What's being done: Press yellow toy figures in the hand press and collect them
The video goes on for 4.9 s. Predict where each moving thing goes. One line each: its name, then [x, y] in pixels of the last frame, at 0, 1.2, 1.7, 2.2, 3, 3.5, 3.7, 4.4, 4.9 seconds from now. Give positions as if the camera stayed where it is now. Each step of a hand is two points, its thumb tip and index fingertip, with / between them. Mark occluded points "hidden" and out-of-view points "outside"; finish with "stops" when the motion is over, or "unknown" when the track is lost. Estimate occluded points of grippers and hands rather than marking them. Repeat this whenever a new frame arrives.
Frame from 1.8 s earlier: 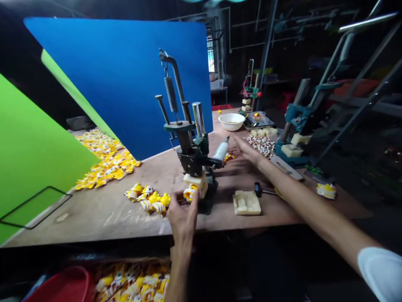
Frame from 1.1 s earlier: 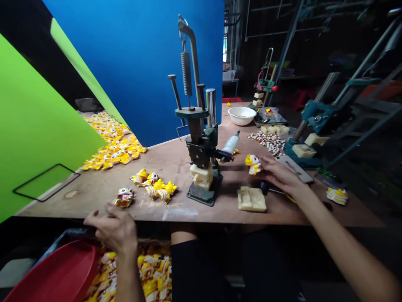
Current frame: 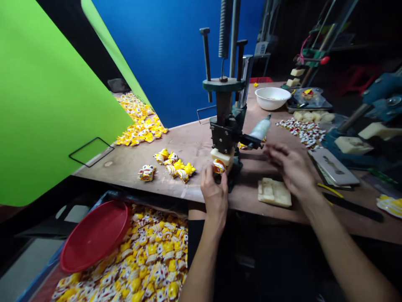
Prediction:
yellow and white toy figure: [219, 166] [205, 173] [160, 168] stops
yellow and white toy figure: hidden hidden hidden [220, 183] [216, 170] [214, 170] [177, 186] [168, 169] [168, 169]
yellow and white toy figure: [242, 146] [242, 146] [242, 146] [242, 146] [242, 146] [242, 146] [242, 146] [244, 185] [216, 171]
white plastic-wrapped press lever: [260, 130] [260, 130] [260, 130] [260, 130] [235, 155] [256, 133] stops
left hand: [223, 173]/[220, 169] [210, 175]/[198, 169] [167, 171]/[155, 170] [222, 193]/[208, 179] [224, 174]/[214, 171] [220, 172]/[210, 167] [186, 183]/[171, 179] [245, 204]/[233, 187] [218, 181]/[213, 173]
right hand: [267, 150]/[266, 149] [261, 118]/[260, 128] unknown

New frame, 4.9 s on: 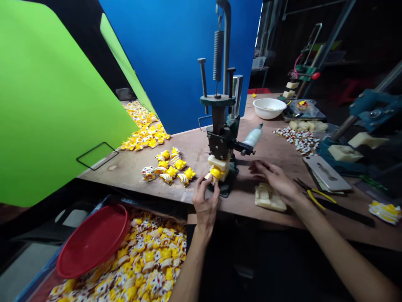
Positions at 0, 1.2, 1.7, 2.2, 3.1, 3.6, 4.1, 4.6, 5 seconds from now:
yellow and white toy figure: [214, 174] hidden [169, 184] [174, 177] stops
yellow and white toy figure: [385, 212] [385, 212] [385, 212] [385, 212] [287, 205] [272, 188] [271, 185] [267, 208] [265, 208]
white plastic-wrapped press lever: [252, 138] [229, 150] [251, 133] stops
right hand: [255, 163]/[251, 164] [230, 138]/[233, 156] outside [397, 213]/[386, 204] [293, 211]/[291, 197] [280, 195]/[277, 189] [282, 194]/[276, 189] [272, 209]/[272, 214] [275, 214]/[270, 221]

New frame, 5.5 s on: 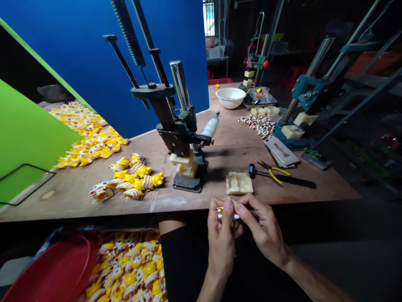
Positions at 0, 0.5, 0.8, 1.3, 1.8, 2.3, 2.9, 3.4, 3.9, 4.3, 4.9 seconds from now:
yellow and white toy figure: [227, 216] [210, 228] [225, 200] [235, 178] [235, 178] [235, 178] [241, 185] [235, 187] [229, 189] stops
small black mallet: [266, 174] [266, 174] [266, 174] [266, 174] [266, 174] [266, 174] [268, 173] [267, 168] [257, 167] [249, 167] [258, 164]
yellow-handled pliers: [273, 171] [273, 171] [273, 171] [273, 171] [273, 171] [271, 166] [250, 153] stops
small red plastic piece: hidden [267, 191] [251, 174] [236, 157] stops
left hand: [231, 203]/[229, 205] [212, 211]/[212, 224] [217, 192]/[221, 181] [236, 181]/[234, 168] [238, 179]/[233, 175] [233, 178]/[231, 183] [237, 184]/[228, 179] [239, 191]/[227, 179] [241, 190]/[219, 174] stops
right hand: [238, 208]/[235, 214] [269, 184]/[267, 190] [235, 156]/[242, 156] [241, 186]/[235, 174] [242, 180]/[239, 173] [262, 173]/[259, 164] [256, 155]/[250, 152] [273, 178]/[270, 168] unknown

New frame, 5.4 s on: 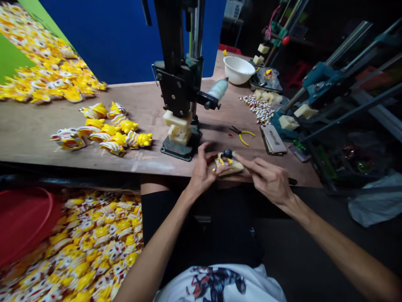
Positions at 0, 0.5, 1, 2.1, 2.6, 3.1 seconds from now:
yellow and white toy figure: [223, 164] [227, 158] [227, 158] [227, 158] [225, 149] [237, 158]
small black mallet: [241, 162] [271, 157] [265, 151] [267, 157] [272, 155] hidden
left hand: [232, 167]/[216, 144] [231, 167]/[226, 155] [230, 173]/[224, 155] [230, 169]/[225, 155] [224, 153]/[222, 146] [234, 160]/[230, 151]
right hand: [258, 166]/[245, 153] [263, 171]/[258, 156] [267, 169]/[258, 152] [260, 170]/[255, 157] [273, 160]/[270, 150] [255, 165]/[257, 143]

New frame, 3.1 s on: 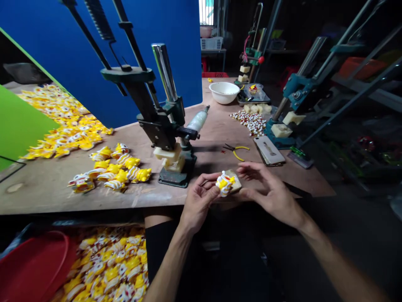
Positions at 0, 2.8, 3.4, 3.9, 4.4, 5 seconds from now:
yellow and white toy figure: [225, 184] hidden hidden [199, 175] [190, 188] [202, 193]
small white plastic piece: hidden hidden hidden hidden [261, 120] [237, 171]
right hand: [243, 188]/[242, 166] [254, 127]/[244, 125] [253, 121]/[251, 122] [256, 115]/[254, 112] [257, 118]/[259, 119] [235, 177]/[233, 171]

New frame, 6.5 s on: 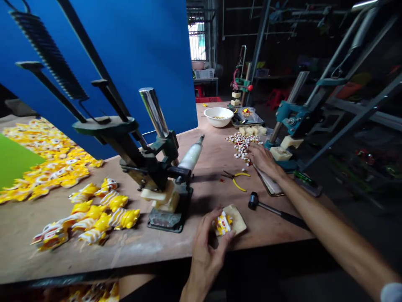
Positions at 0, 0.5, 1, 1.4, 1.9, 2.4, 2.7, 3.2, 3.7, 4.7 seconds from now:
small red plastic piece: [222, 180] [220, 196] [218, 218] [216, 219] [217, 217] [217, 217] [218, 218] [218, 218] [219, 219] [219, 215]
left hand: [230, 233]/[222, 213] [231, 234]/[222, 217] [212, 221]/[216, 221] [213, 218]/[208, 227] [218, 216]/[209, 222] [217, 216]/[209, 223] [218, 216]/[210, 224] [220, 222]/[212, 227] [219, 220]/[218, 216] [218, 217]/[217, 214]
right hand: [246, 154]/[243, 155] [222, 183]/[224, 181] [219, 215]/[218, 215] [222, 220]/[218, 213] [221, 217]/[218, 215] [221, 216]/[219, 215] [221, 216]/[219, 215] [222, 218]/[218, 217] [223, 218]/[219, 218] [225, 211]/[219, 210]

